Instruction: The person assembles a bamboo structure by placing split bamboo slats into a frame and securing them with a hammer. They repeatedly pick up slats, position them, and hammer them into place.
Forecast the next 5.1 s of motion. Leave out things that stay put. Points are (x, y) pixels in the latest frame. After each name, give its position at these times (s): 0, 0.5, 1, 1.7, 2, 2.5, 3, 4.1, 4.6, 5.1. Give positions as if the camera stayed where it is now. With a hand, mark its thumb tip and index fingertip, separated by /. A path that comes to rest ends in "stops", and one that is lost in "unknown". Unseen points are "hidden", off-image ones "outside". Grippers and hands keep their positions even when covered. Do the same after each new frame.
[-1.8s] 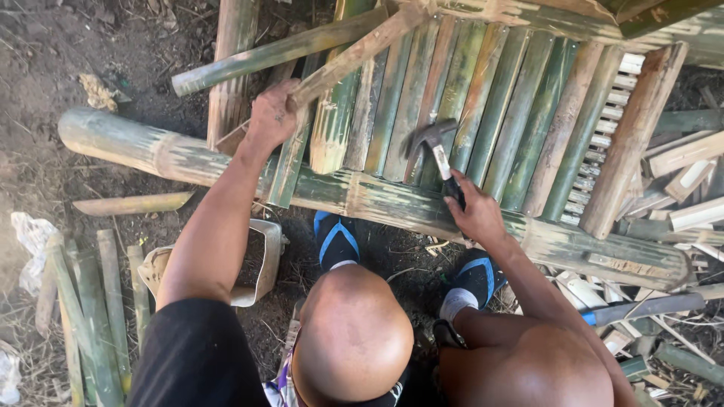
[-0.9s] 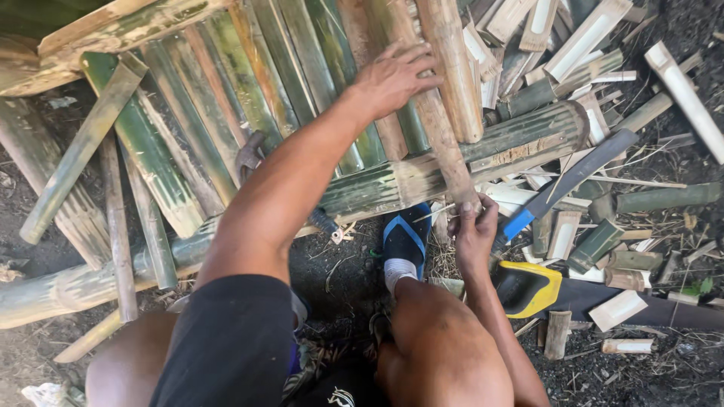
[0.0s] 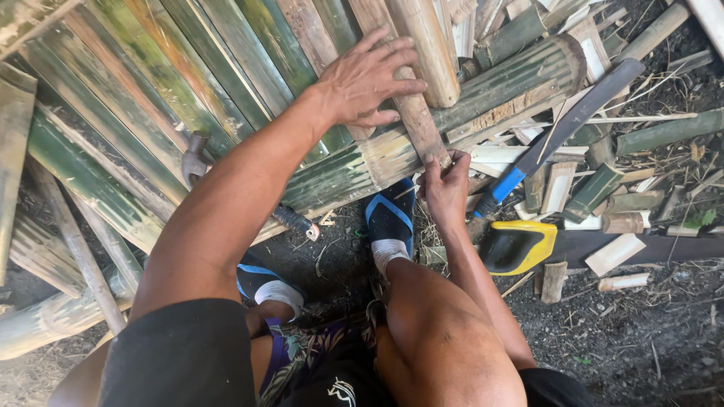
tan split bamboo slat: (404, 85) (407, 92) (409, 90) (394, 147) (397, 143) (468, 118) (486, 116) (492, 119) (310, 81) (381, 47)
blue-handled machete: (558, 136) (561, 134) (611, 153) (475, 96) (471, 88) (508, 89) (561, 109) (534, 84) (586, 139) (557, 140)
left hand: (391, 120)/(421, 86) (397, 125)/(421, 86) (397, 128)/(417, 91) (474, 144)/(447, 119) (372, 188)/(365, 144) (412, 206)/(414, 174) (416, 185)/(421, 161) (436, 194)/(433, 181) (330, 107)/(348, 79) (360, 2)/outside
right hand: (429, 154)/(443, 156) (489, 187)/(521, 183) (500, 214)/(509, 203) (475, 177)/(491, 163) (473, 174)/(489, 165) (506, 156)/(524, 144) (533, 156)/(551, 147) (516, 153)/(531, 150) (511, 202)/(518, 203) (413, 114)/(433, 79)

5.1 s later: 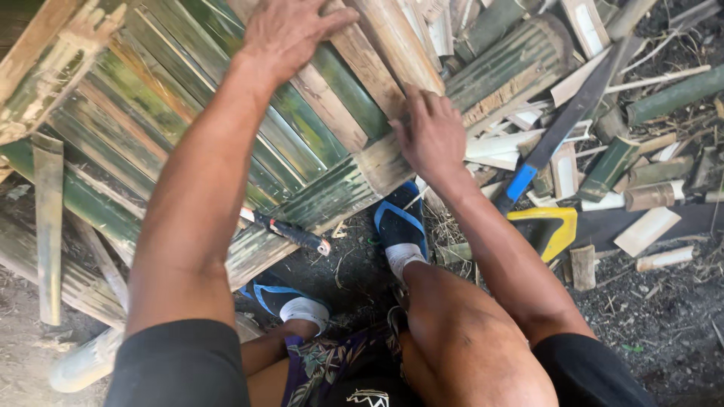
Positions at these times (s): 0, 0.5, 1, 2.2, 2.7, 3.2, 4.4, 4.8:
tan split bamboo slat: (364, 62) (355, 41) (345, 51) stops
claw hammer: (262, 222) (262, 222) (262, 222) (252, 260) (261, 263) (247, 260) (438, 217) (463, 212)
left hand: (334, 25)/(342, 12) (338, 44)/outside (233, 147)/(228, 111) (248, 360)/(246, 358) (234, 373)/(238, 369) (164, 401)/(160, 399) (408, 242)/(404, 236) (381, 213)/(378, 208)
right hand: (403, 123)/(416, 87) (385, 115)/(399, 85) (310, 177)/(314, 146) (294, 279)/(286, 263) (299, 280)/(294, 265) (274, 268)/(261, 241) (419, 229)/(420, 235) (442, 228)/(443, 234)

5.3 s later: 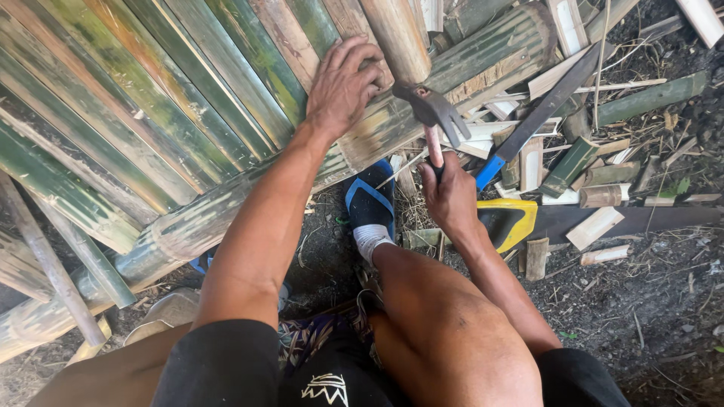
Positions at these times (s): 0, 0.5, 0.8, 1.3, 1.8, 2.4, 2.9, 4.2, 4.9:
tan split bamboo slat: (354, 25) (357, 33) (356, 30) (355, 21) outside stops
claw hammer: (434, 147) (438, 158) (436, 152) (427, 134) (441, 80) outside outside outside outside
left hand: (375, 93)/(378, 88) (362, 79)/(380, 66) (363, 79)/(379, 65) (362, 74)/(380, 57) (397, 112)/(406, 86) outside outside outside outside
right hand: (422, 167)/(437, 161) (419, 160)/(430, 150) (418, 158)/(428, 152) (420, 152)/(433, 150) (417, 99)/(423, 103) outside outside outside outside

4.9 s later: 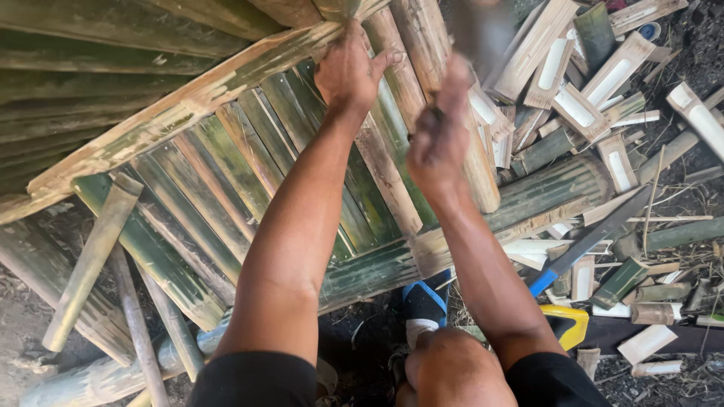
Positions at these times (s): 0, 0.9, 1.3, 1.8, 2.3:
claw hammer: (455, 79) (380, 213) (378, 220) (388, 219) (396, 220)
left hand: (396, 57)/(356, 34) (237, 390)/(234, 394) (242, 386)/(248, 385) (242, 389)/(240, 391) (224, 404)/(222, 400)
right hand: (435, 99)/(454, 39) (392, 235)/(385, 198) (390, 246)/(384, 209) (401, 250)/(397, 215) (405, 249)/(403, 215)

